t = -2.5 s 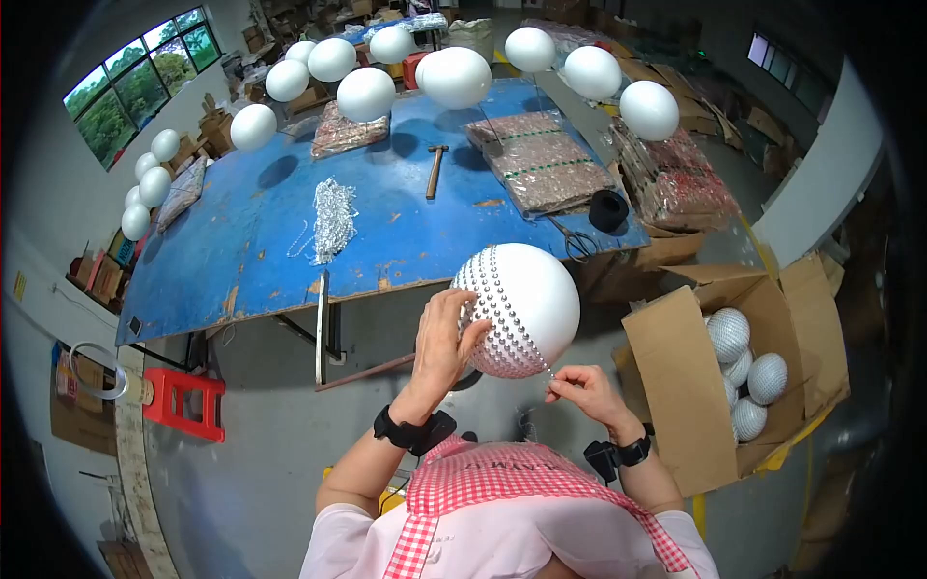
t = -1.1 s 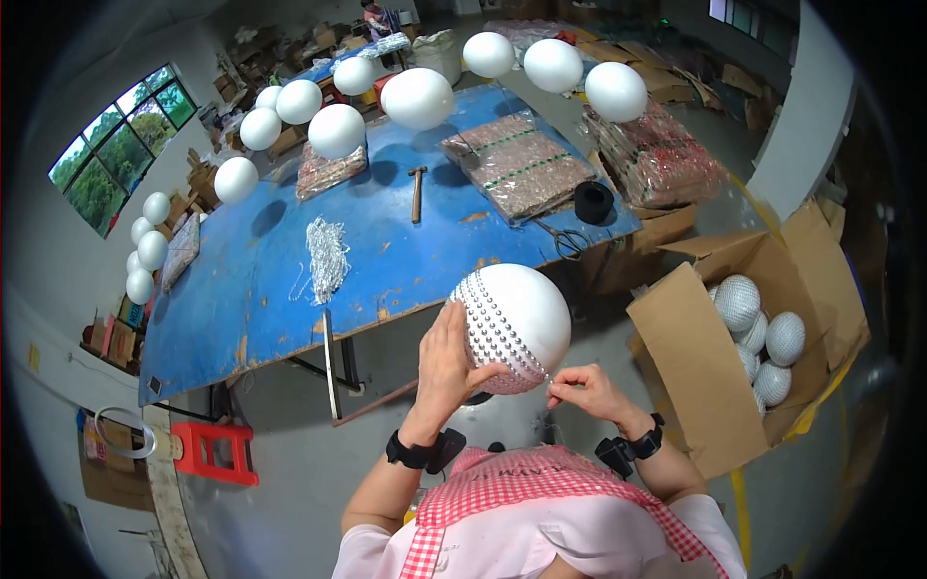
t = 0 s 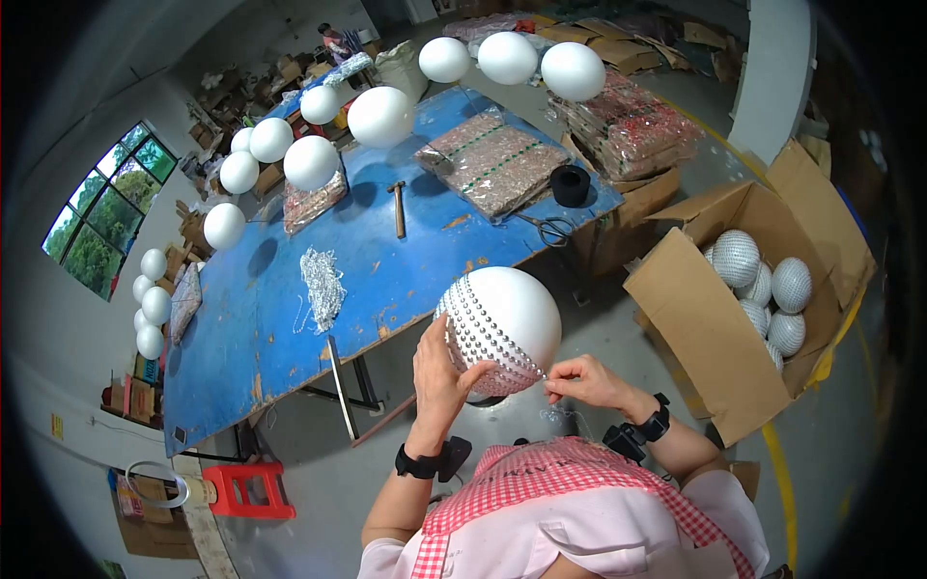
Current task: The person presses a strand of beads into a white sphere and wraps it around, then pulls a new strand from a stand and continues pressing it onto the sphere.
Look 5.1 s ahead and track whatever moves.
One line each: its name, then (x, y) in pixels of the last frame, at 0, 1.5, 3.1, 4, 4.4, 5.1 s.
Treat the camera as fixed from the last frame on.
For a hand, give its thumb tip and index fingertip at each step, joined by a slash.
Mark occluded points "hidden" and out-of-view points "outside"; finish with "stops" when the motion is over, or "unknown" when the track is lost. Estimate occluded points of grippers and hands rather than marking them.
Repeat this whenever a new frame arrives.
left hand: (489, 359)/(453, 318) (496, 376)/(441, 320) (490, 372)/(442, 323) (476, 355)/(433, 318) stops

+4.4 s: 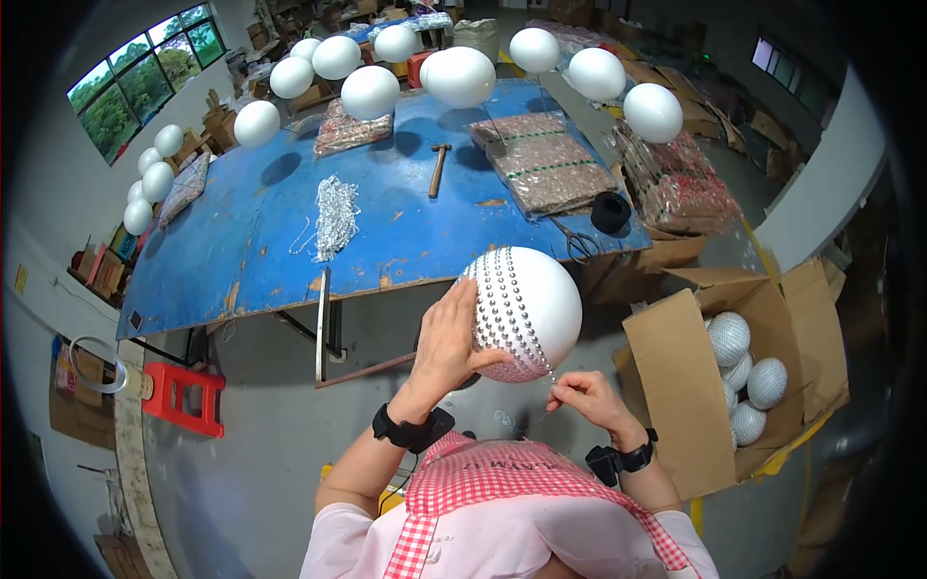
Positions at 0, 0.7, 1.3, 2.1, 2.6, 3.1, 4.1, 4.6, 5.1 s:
left hand: (505, 351)/(477, 288) (505, 345)/(478, 285) (508, 341)/(476, 283) (505, 338)/(478, 288) (501, 339)/(482, 288) (504, 339)/(478, 287) (509, 339)/(476, 276) (505, 327)/(474, 273) (505, 318)/(483, 271)
right hand: (554, 391)/(551, 403) (562, 379)/(561, 391) (567, 373)/(564, 385) (567, 375)/(563, 386) (566, 375)/(563, 387) (566, 372)/(560, 384) (561, 368)/(557, 382) (563, 370)/(558, 382) (565, 366)/(560, 373)

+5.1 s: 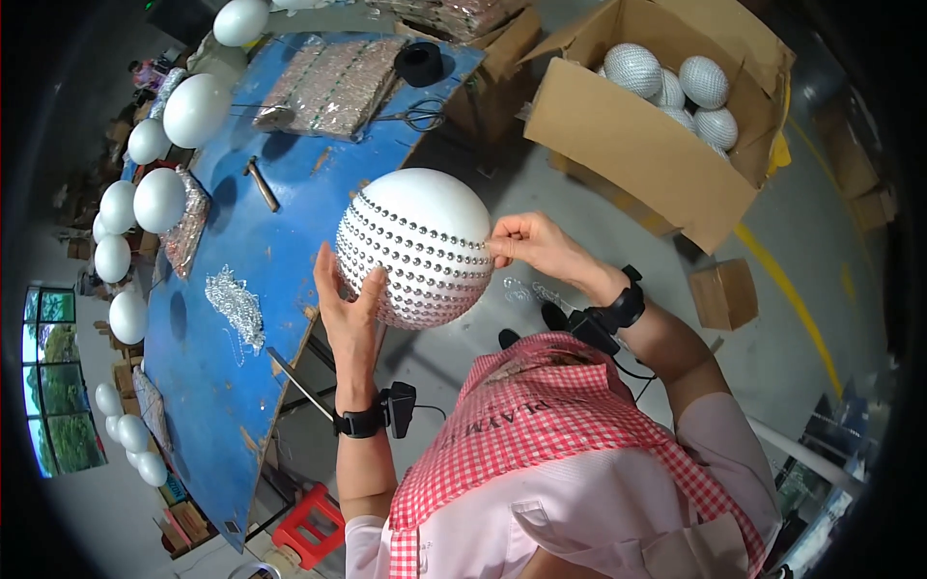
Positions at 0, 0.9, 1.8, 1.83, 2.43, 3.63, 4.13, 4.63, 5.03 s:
silver bead strand: hidden hidden hidden hidden hidden hidden hidden (816, 530) (812, 428)
left hand: (381, 270)/(329, 247) (400, 282)/(334, 256) (707, 301)/(706, 221) (743, 323)/(747, 244) (789, 446)/(799, 434) unknown
right hand: (487, 247)/(490, 256) (542, 246)/(551, 267) (814, 536)/(814, 533) unknown

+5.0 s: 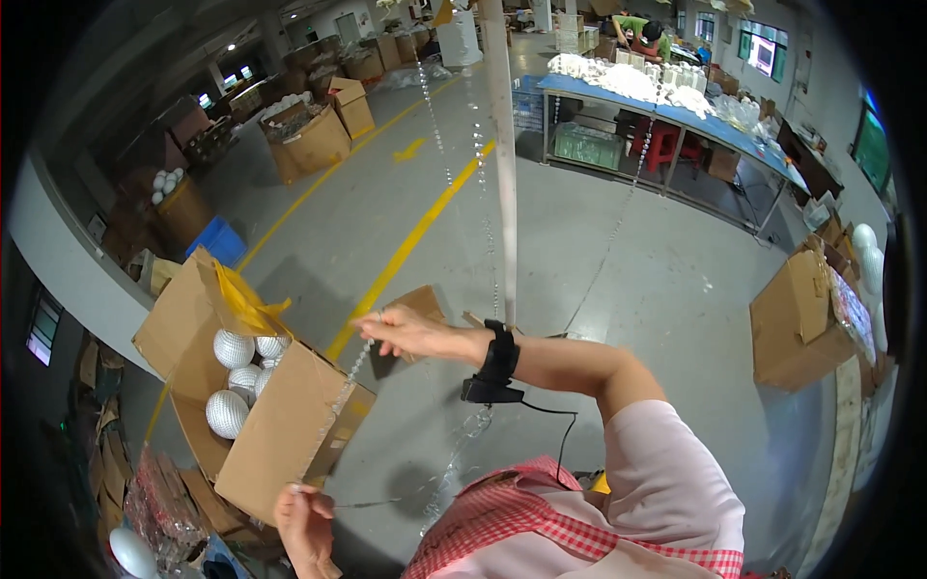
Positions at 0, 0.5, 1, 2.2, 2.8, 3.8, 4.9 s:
silver bead strand: (339, 405) (395, 423) (345, 449) (332, 459) (357, 526) outside outside
left hand: (293, 490)/(312, 490) (309, 490)/(327, 491) (368, 509)/(373, 513) (379, 546)/(389, 544) (375, 547)/(387, 544) outside outside
right hand: (366, 322)/(356, 332) (413, 375)/(422, 368) (342, 415)/(354, 422) (305, 367)/(309, 380) (357, 505)/(365, 503) outside outside

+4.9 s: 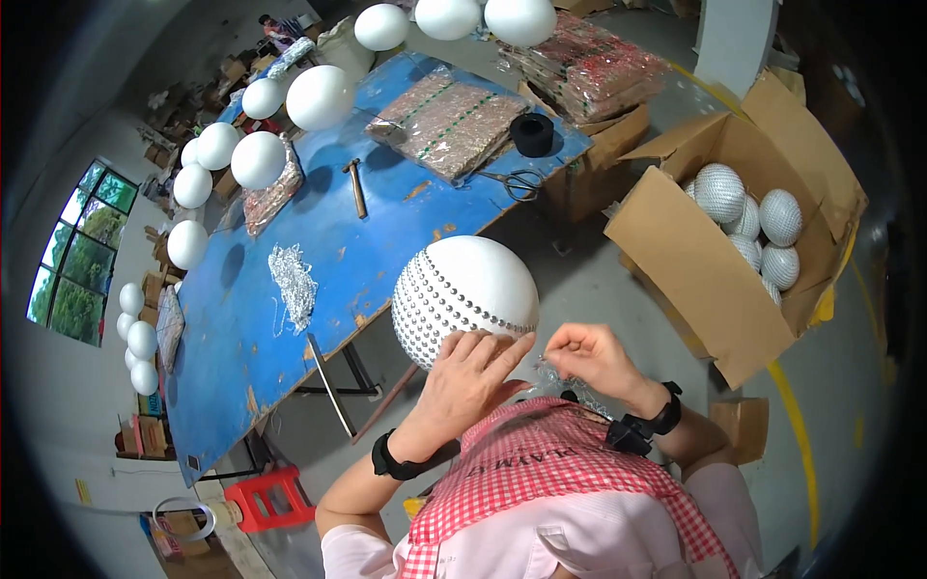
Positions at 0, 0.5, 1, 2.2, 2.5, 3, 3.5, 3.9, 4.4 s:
silver bead strand: (547, 368) (566, 327) (515, 338) (510, 342) (513, 344) (505, 336) (500, 333) (503, 338) (526, 353)
left hand: (520, 383)/(523, 337) (440, 359)/(426, 312) (482, 359)/(488, 316) (462, 353)/(476, 327) (478, 362)/(485, 318) (471, 357)/(487, 322) (476, 359)/(491, 325) (472, 357)/(485, 321) (464, 361)/(486, 331)
right hand: (546, 363)/(544, 365) (581, 329)/(580, 332) (527, 339)/(525, 340) (521, 348)/(523, 355) (527, 353)/(529, 352) (523, 349)/(513, 333) (515, 337)/(517, 330) (512, 339)/(519, 348) (527, 355)/(536, 348)

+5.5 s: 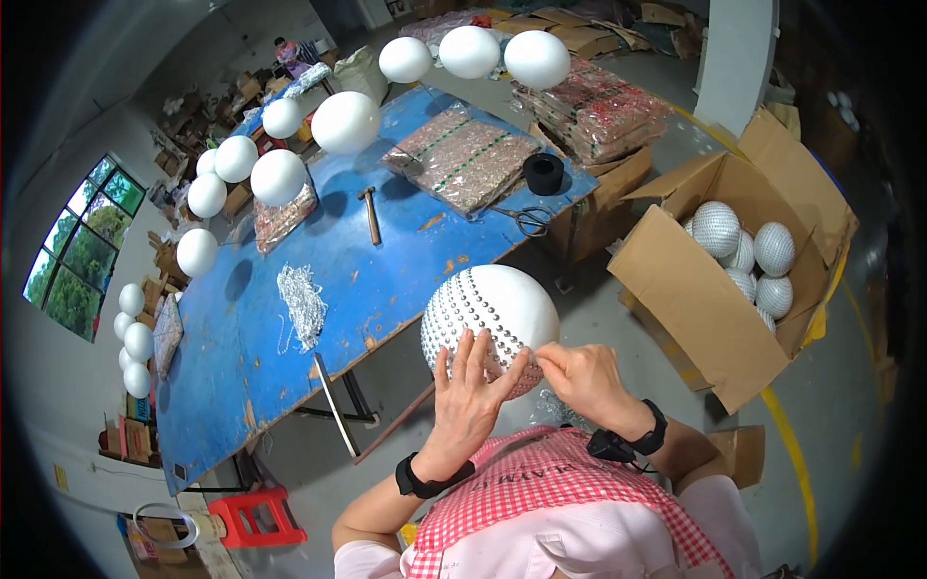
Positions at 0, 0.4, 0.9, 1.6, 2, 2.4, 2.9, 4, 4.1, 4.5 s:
large white sphere with bead rows: (490, 333) (489, 333) (491, 331) (490, 330) (489, 328) (484, 329) (480, 325) stops
silver bead strand: (532, 358) (533, 357) (544, 368) (534, 361) (529, 352) (522, 348) (525, 343) (535, 338) stops
left hand: (488, 384)/(526, 355) (490, 383)/(521, 352) (490, 383)/(496, 347) (471, 364)/(447, 328) (478, 362)/(429, 308) (457, 344)/(426, 305) (458, 338)/(424, 303) (483, 342)/(490, 310) (486, 342)/(494, 309) (485, 344)/(504, 314)
right hand: (543, 359)/(543, 358) (541, 357)/(542, 369) (560, 378)/(559, 383) (551, 368)/(554, 376) (548, 362)/(551, 372) (544, 362)/(548, 370) (548, 358)/(548, 360) (556, 340)/(555, 347) (554, 346)/(554, 349) (565, 352)/(562, 345)

